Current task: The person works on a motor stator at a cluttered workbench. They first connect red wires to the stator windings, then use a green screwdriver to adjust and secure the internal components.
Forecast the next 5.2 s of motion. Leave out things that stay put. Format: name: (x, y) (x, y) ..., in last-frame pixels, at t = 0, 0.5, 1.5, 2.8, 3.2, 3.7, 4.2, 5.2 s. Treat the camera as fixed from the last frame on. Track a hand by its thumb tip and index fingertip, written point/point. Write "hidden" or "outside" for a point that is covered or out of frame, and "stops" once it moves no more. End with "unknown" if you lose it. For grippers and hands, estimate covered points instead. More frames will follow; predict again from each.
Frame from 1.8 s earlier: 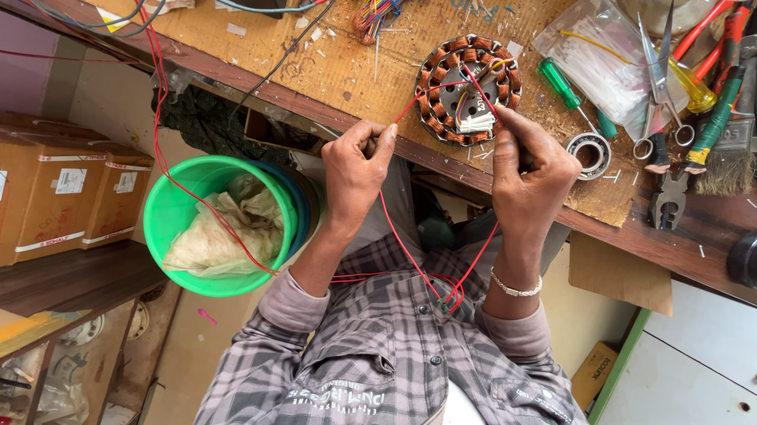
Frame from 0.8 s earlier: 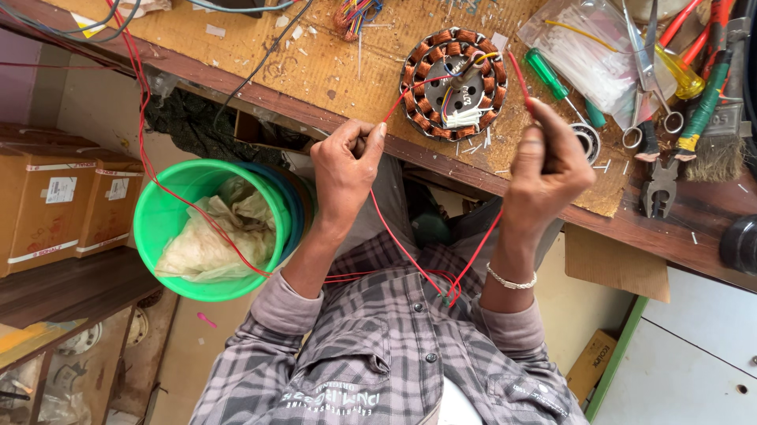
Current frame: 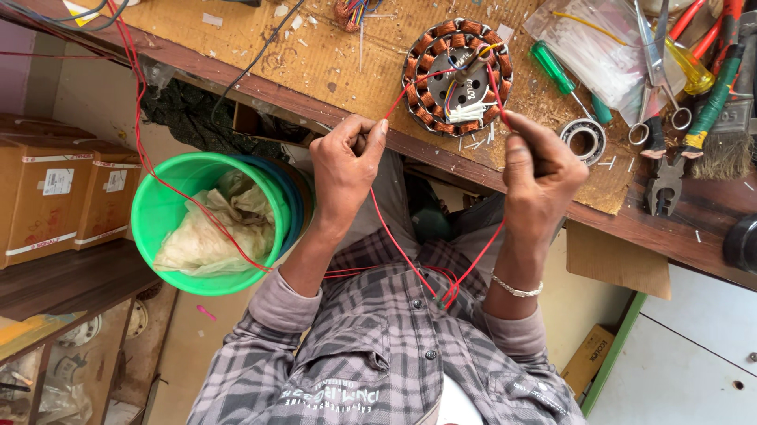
pair of long red test wires: (337, 274) (337, 273) (336, 273) (335, 271) (335, 270) (335, 270) (335, 270) (357, 273)
left hand: (383, 122)/(377, 135) (382, 121)/(376, 135) (382, 121)/(376, 136) (378, 121)/(370, 136) (378, 122)/(373, 136) (380, 122)/(374, 136) (381, 122)/(373, 138) (414, 178)/(426, 174)
right hand: (509, 134)/(507, 114) (506, 130)/(503, 110) (508, 130)/(508, 107) (502, 133)/(500, 113) (505, 135)/(502, 116) (505, 138)/(502, 118) (511, 133)/(507, 114) (434, 169)/(451, 168)

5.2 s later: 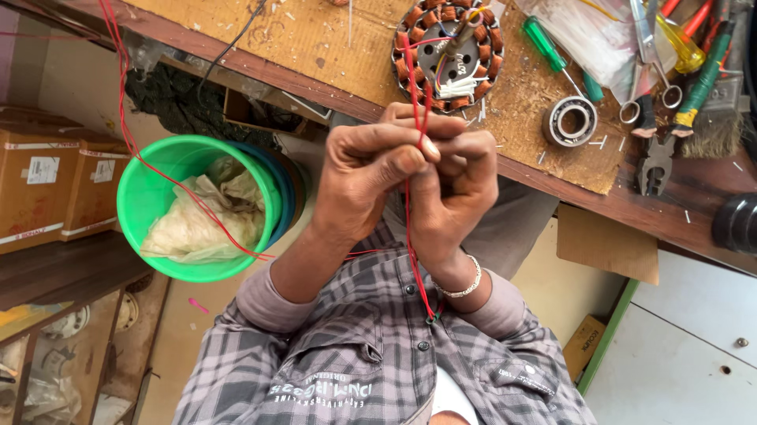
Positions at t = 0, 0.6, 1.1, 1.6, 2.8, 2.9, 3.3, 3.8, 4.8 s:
copper-wound motor stator: (448, 52) (448, 52) (448, 52) (448, 52) (436, 33) (436, 33) (434, 30) stops
green-handled screwdriver: (550, 53) (550, 53) (550, 53) (550, 53) (521, 42) (518, 45) (515, 55) (517, 57) (504, 57)
pair of long red test wires: (350, 254) (342, 253) (85, 157) (177, 77) stops
left hand: (407, 150)/(420, 146) (365, 196)/(367, 114) (149, 160)/(125, 154) unknown
right hand: (428, 142)/(446, 140) (388, 130)/(373, 129) (297, 168)/(282, 137) (587, 71)/(596, 51) (496, 38)/(528, 26) (491, 40)/(523, 29) (490, 50)/(519, 39) (491, 52)/(522, 42) (482, 49)/(508, 42)

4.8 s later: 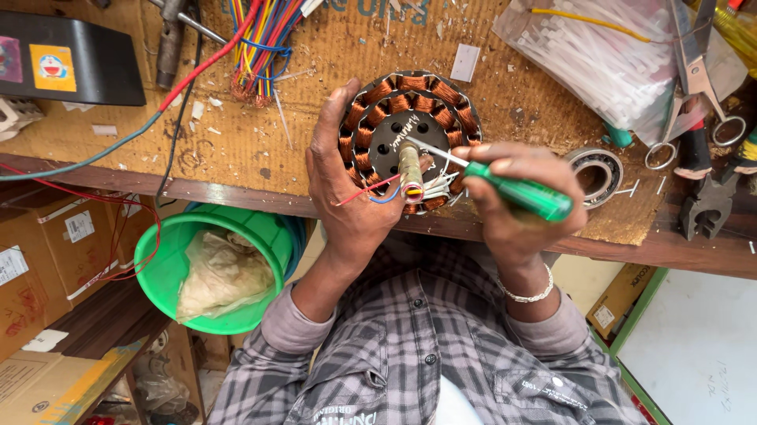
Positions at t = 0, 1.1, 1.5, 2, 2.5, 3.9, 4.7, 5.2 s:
copper-wound motor stator: (410, 142) (409, 149) (408, 151) (412, 149) (407, 149) (420, 180) (428, 177) (430, 187)
green-handled screwdriver: (503, 185) (522, 145) (523, 137) (530, 130) (523, 133) (569, 167) (585, 157) (596, 149)
left hand: (426, 154)/(337, 99) (432, 164)/(331, 102) (433, 171)/(331, 108) (434, 169)/(330, 107) (435, 167)/(327, 105) (440, 163)/(373, 113) (420, 164)/(455, 113) (435, 176)/(463, 126)
right hand: (473, 175)/(509, 157) (496, 148)/(528, 131) (498, 134)/(525, 119) (505, 127)/(531, 108) (495, 131)/(519, 115) (534, 160)/(640, 126) (548, 165)/(668, 116) (576, 133)/(682, 78)

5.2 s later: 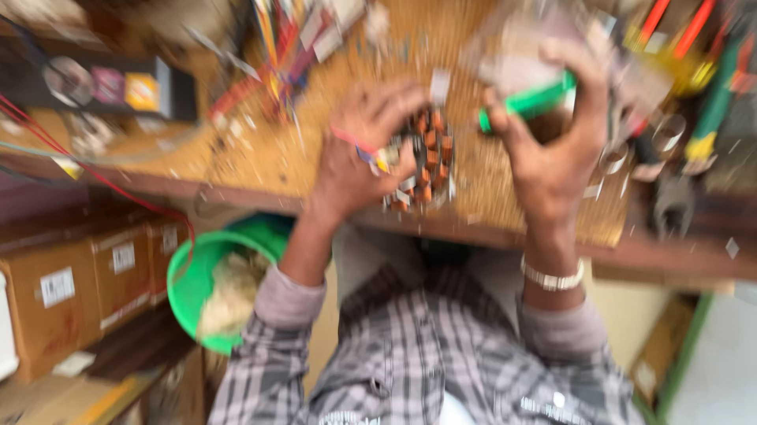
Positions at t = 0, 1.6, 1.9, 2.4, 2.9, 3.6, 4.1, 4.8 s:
copper-wound motor stator: (405, 156) (405, 117) (405, 117) (405, 117) (405, 117) (401, 124) (403, 129) (402, 136)
green-handled screwdriver: (520, 106) (539, 186) (548, 180) (558, 180) (555, 176) (532, 180) (532, 182) (526, 164)
left hand: (408, 146)/(423, 96) (1, 55)/outside outside (10, 49)/outside unknown
right hand: (506, 97)/(569, 48) (528, 176)/(566, 162) (536, 174)/(574, 150) (540, 176)/(579, 152) (539, 166)/(581, 155) (511, 174)/(550, 160) (508, 180)/(547, 163) (518, 169)/(552, 146)

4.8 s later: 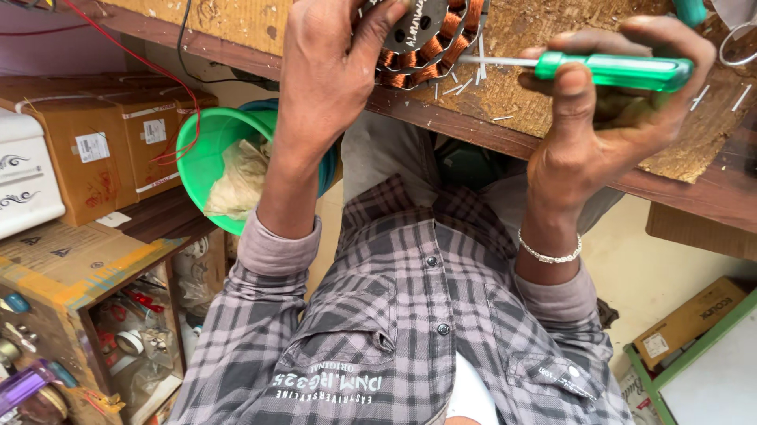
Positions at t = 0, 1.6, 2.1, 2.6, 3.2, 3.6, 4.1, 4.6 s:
copper-wound motor stator: (420, 26) hidden hidden (405, 39) (416, 45) stops
green-handled screwdriver: (585, 68) (583, 38) (546, 35) (530, 10) (586, 44) (551, 80) (594, 59) (550, 30)
right hand: (570, 72)/(633, 43) (559, 41)/(687, 8) (510, 24)/outside outside (572, 36)/(671, 16) (530, 54)/(587, 68) (569, 55)/(638, 57) (547, 13)/(627, 6)

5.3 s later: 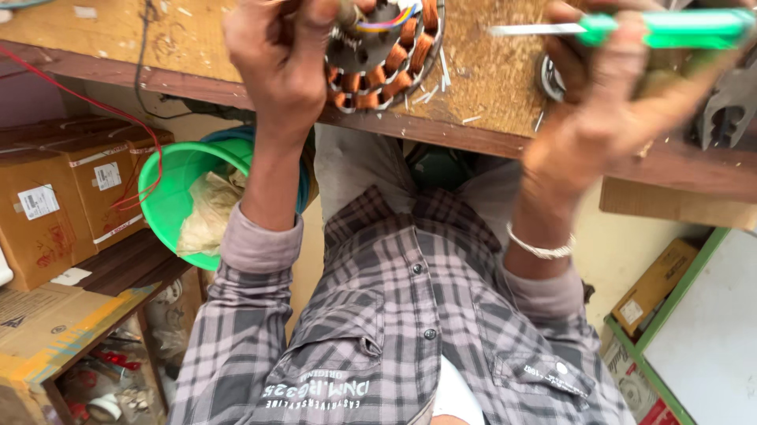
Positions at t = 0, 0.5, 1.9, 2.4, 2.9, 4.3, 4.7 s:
copper-wound motor stator: (378, 50) (426, 147) (473, 73) (472, 68) hidden (461, 63) (449, 62)
green-handled screwdriver: (633, 29) (585, 168) (559, 100) (567, 90) (676, 104) (570, 128) (517, 165)
left hand: outside (377, 57)/(417, 55) (448, 76)/(441, 47) (453, 85)/(438, 26) unknown
right hand: (640, 34)/(737, 20) (494, 158)/(561, 93) (482, 103)/(545, 61) (498, 89)/(543, 65) (638, 121)/(637, 78) (522, 125)/(596, 83) (473, 142)/(504, 101)

